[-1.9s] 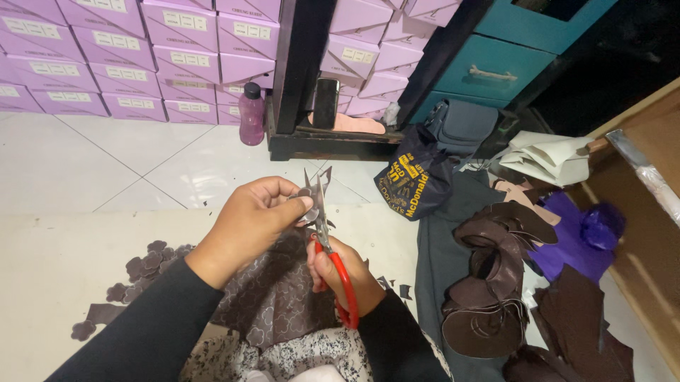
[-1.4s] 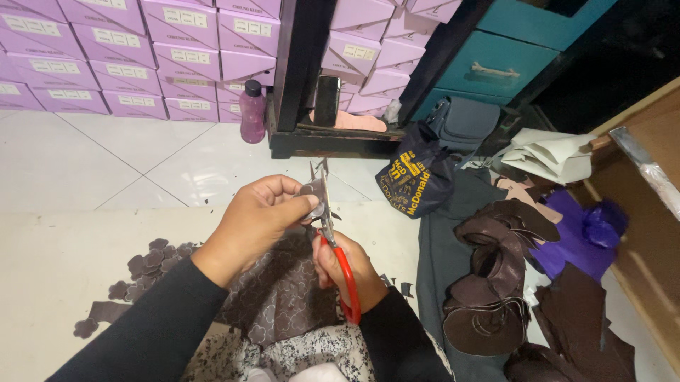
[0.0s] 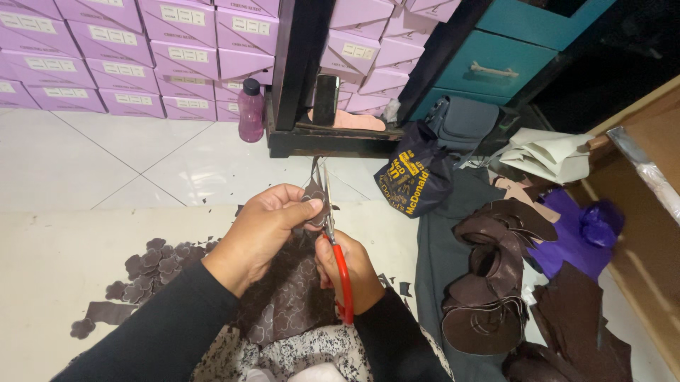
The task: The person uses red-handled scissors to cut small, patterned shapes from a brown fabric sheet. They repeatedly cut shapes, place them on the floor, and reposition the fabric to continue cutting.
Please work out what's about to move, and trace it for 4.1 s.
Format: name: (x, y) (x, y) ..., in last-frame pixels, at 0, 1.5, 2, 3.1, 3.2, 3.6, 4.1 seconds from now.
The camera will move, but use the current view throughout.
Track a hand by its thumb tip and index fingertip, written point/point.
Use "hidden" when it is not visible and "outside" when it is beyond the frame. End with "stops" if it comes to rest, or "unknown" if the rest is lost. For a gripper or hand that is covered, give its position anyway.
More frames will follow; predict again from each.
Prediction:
brown fabric flower cutout: (314, 203) (311, 204) (311, 204) (303, 203) stops
left hand: (317, 201)/(317, 204) (312, 203)/(316, 205) (311, 198)/(317, 203) (302, 198)/(305, 198) stops
right hand: (320, 238)/(315, 254) (321, 249)/(314, 261) (321, 244)/(317, 259) (316, 252)/(314, 265) (316, 253)/(313, 264) (312, 253)/(313, 262) (315, 248)/(318, 270)

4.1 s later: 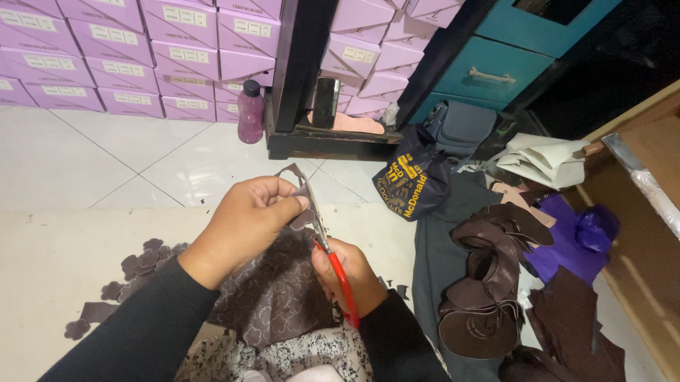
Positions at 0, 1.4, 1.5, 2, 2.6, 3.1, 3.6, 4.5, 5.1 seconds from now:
brown fabric flower cutout: (303, 208) (306, 200) (305, 199) (303, 204) (301, 201) (292, 202) stops
left hand: (303, 202)/(306, 203) (311, 203)/(316, 205) (310, 202)/(314, 205) (310, 209)/(313, 214) (311, 205)/(314, 206) (302, 209)/(306, 212) (300, 210)/(299, 217) (292, 207)/(292, 219) (289, 203)/(293, 211)
right hand: (316, 250)/(318, 272) (318, 244)/(315, 261) (317, 244)/(316, 262) (310, 249)/(308, 261) (316, 249)/(314, 264) (312, 253)/(312, 269) (310, 258)/(310, 267) (310, 257)/(315, 276) (310, 262)/(311, 275)

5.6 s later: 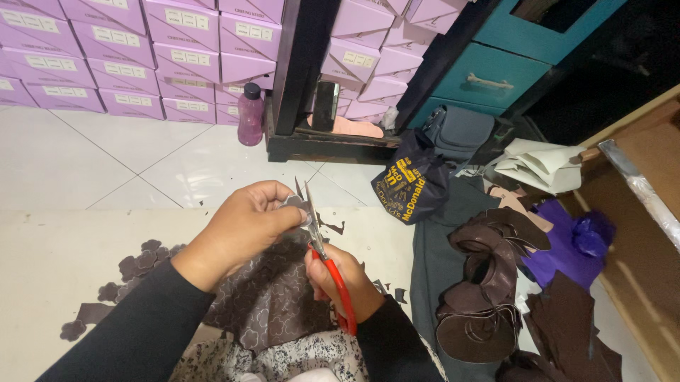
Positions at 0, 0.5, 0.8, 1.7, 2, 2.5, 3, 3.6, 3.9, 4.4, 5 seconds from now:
brown fabric flower cutout: (297, 209) (306, 221) (307, 218) (306, 220) (303, 222) (301, 224) (299, 227) (299, 228) (299, 226) (293, 224) (294, 216)
left hand: (301, 213)/(301, 211) (310, 214)/(308, 219) (311, 212)/(309, 216) (307, 210)/(309, 215) (303, 210)/(305, 216) (298, 215)/(300, 220) (299, 221)/(301, 224) (302, 218)/(303, 222) (301, 216)/(303, 219) (294, 215)/(300, 211) (299, 214)/(296, 203)
right hand: (311, 261)/(311, 274) (317, 254)/(312, 272) (313, 251)/(312, 265) (314, 252)/(314, 271) (313, 252)/(313, 270) (311, 256)/(313, 274) (310, 260)/(309, 273) (324, 268)/(305, 278) (313, 262)/(313, 277) (322, 259)/(319, 267) (309, 263)/(315, 273)

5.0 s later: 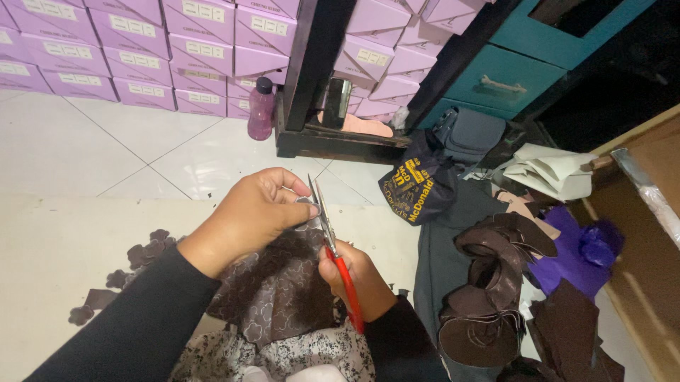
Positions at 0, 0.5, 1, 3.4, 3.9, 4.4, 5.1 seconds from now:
red-handled scissors: (334, 253) (333, 250) (359, 232) (344, 239) (345, 242) (348, 242) (431, 232)
brown fabric flower cutout: (306, 211) (307, 209) (296, 194) hidden hidden hidden hidden
left hand: (310, 210)/(308, 198) (311, 208)/(305, 196) (298, 195)/(307, 169) unknown
right hand: (319, 259)/(323, 270) (319, 252)/(322, 270) (355, 231)/(340, 257) (327, 239)/(324, 257) (329, 242)/(328, 260) (331, 244)/(332, 261) (427, 224)/(400, 238)

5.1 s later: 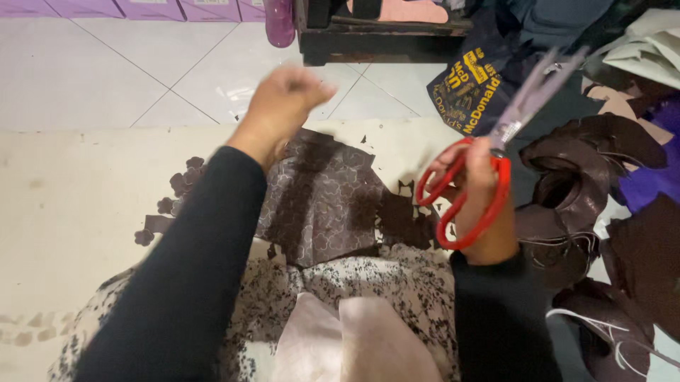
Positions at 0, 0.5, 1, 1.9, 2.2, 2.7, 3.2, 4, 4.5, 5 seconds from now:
red-handled scissors: (495, 152) (511, 154) (479, 162) (478, 179) (458, 181) (430, 179) (428, 179) (422, 182) (416, 182) (411, 171)
left hand: (328, 95)/(314, 97) (306, 211)/(294, 185) (297, 198)/(293, 196) (309, 178)/(319, 180) (307, 180)/(321, 177) (351, 227)/(343, 207) (332, 203)/(310, 193) (309, 193)/(307, 189) (327, 205)/(323, 180) (325, 184)/(324, 173)
right hand: (491, 140)/(450, 161) (501, 153)/(458, 174) (456, 167)/(433, 199) (444, 186)/(440, 209) (432, 185)/(431, 206) (400, 188)/(415, 208) (398, 187)/(412, 201) (398, 195)/(411, 209) (393, 199)/(407, 210) (388, 187)/(404, 200)

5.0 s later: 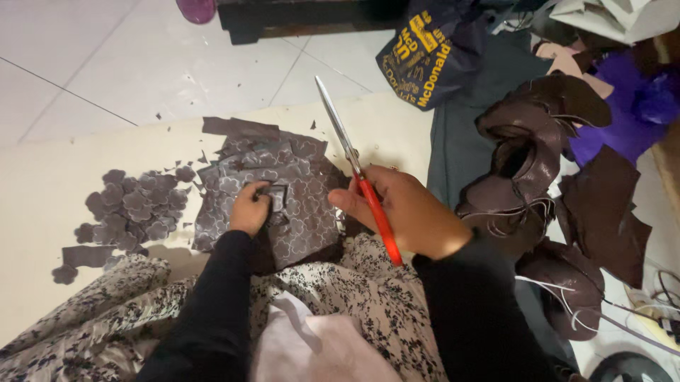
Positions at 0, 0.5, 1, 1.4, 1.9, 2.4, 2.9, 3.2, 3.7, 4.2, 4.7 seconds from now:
red-handled scissors: (360, 178) (345, 157) (318, 141) (348, 140) (345, 143) (365, 105) (289, 191) (283, 183) (290, 172) (282, 170) (280, 173)
rectangular brown fabric piece: (275, 201) (292, 188) (299, 172) (321, 180) (280, 130) (284, 107) (235, 100) (220, 96) (238, 89) (231, 84) (228, 84)
left hand: (274, 186)/(271, 174) (285, 188)/(282, 183) (284, 175)/(290, 167) (308, 192)/(312, 166) (264, 130)/(250, 122) (289, 131)/(291, 123) (232, 126)/(238, 115) (220, 118)/(225, 116) (241, 109)/(236, 121) (234, 105)/(233, 118) (232, 107)/(227, 116)
right hand: (335, 203)/(357, 211) (321, 183)/(336, 189) (317, 171)/(321, 160) (331, 171)/(339, 159) (322, 171)/(325, 164) (318, 140)/(336, 144) (260, 211)/(260, 198) (257, 196)/(256, 192) (267, 179)/(264, 181) (262, 172)/(257, 193) (256, 178)/(258, 197)

